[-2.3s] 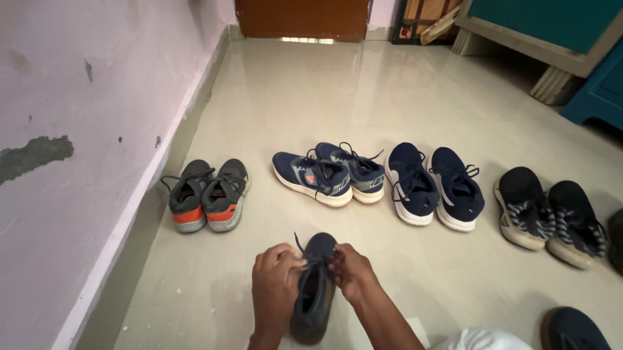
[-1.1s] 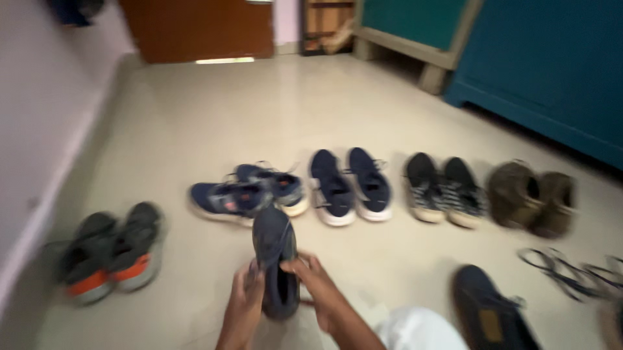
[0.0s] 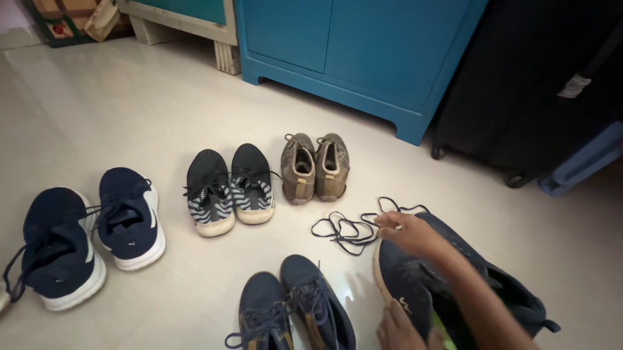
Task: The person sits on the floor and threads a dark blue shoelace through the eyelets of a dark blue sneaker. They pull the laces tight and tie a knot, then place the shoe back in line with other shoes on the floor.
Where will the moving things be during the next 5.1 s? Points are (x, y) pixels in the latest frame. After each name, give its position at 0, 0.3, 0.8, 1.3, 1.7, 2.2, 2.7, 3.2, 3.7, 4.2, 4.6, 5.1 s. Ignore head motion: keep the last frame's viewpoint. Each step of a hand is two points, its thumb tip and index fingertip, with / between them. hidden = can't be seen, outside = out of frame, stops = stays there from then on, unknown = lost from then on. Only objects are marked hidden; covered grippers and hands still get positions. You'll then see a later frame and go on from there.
dark blue sneaker with green insole: (409, 287) (437, 300) (227, 265) outside outside outside outside outside outside outside outside outside
dark blue shoelace: (345, 232) (345, 232) (383, 243) (165, 259) outside outside outside outside outside outside outside outside
left hand: (432, 330)/(391, 299) (419, 324)/(388, 301) (172, 320)/(174, 281) outside outside outside outside outside outside outside outside outside
right hand: (381, 233)/(379, 227) (425, 232)/(414, 225) (395, 250)/(394, 248) (167, 287)/(176, 274) outside outside outside outside outside outside outside outside

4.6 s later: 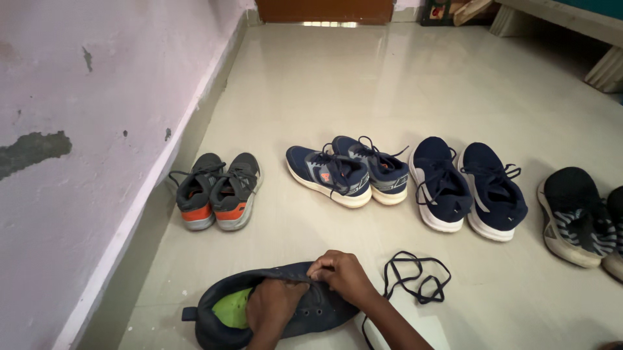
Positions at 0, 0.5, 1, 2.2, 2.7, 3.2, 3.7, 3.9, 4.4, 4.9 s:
dark blue sneaker with green insole: (276, 303) (274, 307) (282, 300) (290, 286) (287, 290) (286, 293) (291, 290) (292, 291) (292, 295) (293, 297)
dark blue shoelace: (414, 278) (413, 277) (408, 283) (406, 272) (492, 263) (413, 261) stops
left hand: (307, 285)/(292, 286) (294, 288)/(287, 294) (193, 281)/(180, 285) (315, 309)/(314, 273) (321, 301)/(313, 275) (321, 310)/(313, 291) (326, 290)/(322, 291) (324, 289)/(320, 290) (326, 287)/(320, 291) (322, 282)/(331, 293)
right hand: (315, 275)/(309, 272) (312, 293)/(324, 239) (321, 283)/(340, 235) (464, 227)/(458, 216) outside (342, 285)/(339, 286) (339, 292)/(339, 288) (345, 297)/(348, 294) (349, 304)/(354, 305) (346, 304)/(348, 303)

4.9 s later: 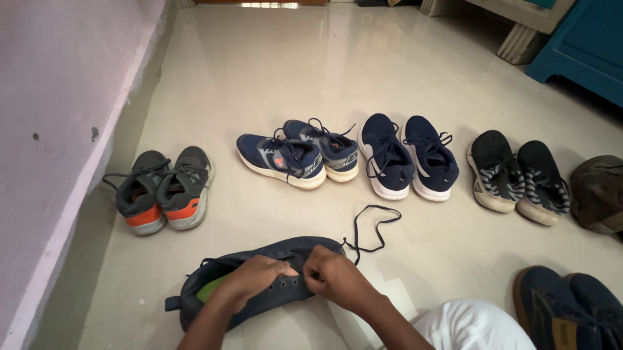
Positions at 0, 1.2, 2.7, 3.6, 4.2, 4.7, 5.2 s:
dark blue sneaker with green insole: (259, 283) (252, 275) (270, 270) (262, 282) (266, 278) (260, 280) (254, 279)
dark blue shoelace: (369, 229) (366, 241) (369, 233) (151, 273) (343, 287) (330, 288) (327, 278)
left hand: (287, 264)/(298, 273) (272, 280)/(284, 280) (282, 285)/(294, 264) (89, 271)/(92, 271) (219, 277)/(229, 258) (225, 290)/(235, 281) (235, 283)/(254, 272)
right hand: (312, 280)/(314, 279) (301, 285)/(303, 281) (302, 303)/(301, 264) (307, 304)/(312, 266) (346, 265)/(345, 263) (326, 257)/(319, 251) (331, 253)/(332, 259)

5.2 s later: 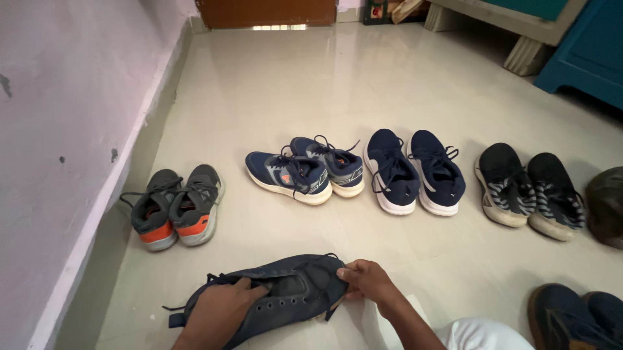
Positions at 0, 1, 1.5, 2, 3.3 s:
dark blue sneaker with green insole: (263, 297) (273, 300) (268, 297) (302, 267) (309, 255)
dark blue shoelace: (336, 297) (302, 247) (302, 254) (336, 233) (343, 233)
left hand: (244, 300)/(262, 290) (263, 298)/(264, 290) (260, 297)/(259, 288) (210, 273)/(223, 263) (280, 282)/(272, 263)
right hand: (339, 270)/(341, 276) (302, 239)/(299, 232) (352, 274)/(348, 272) (368, 259)/(365, 261) (372, 256)/(372, 256)

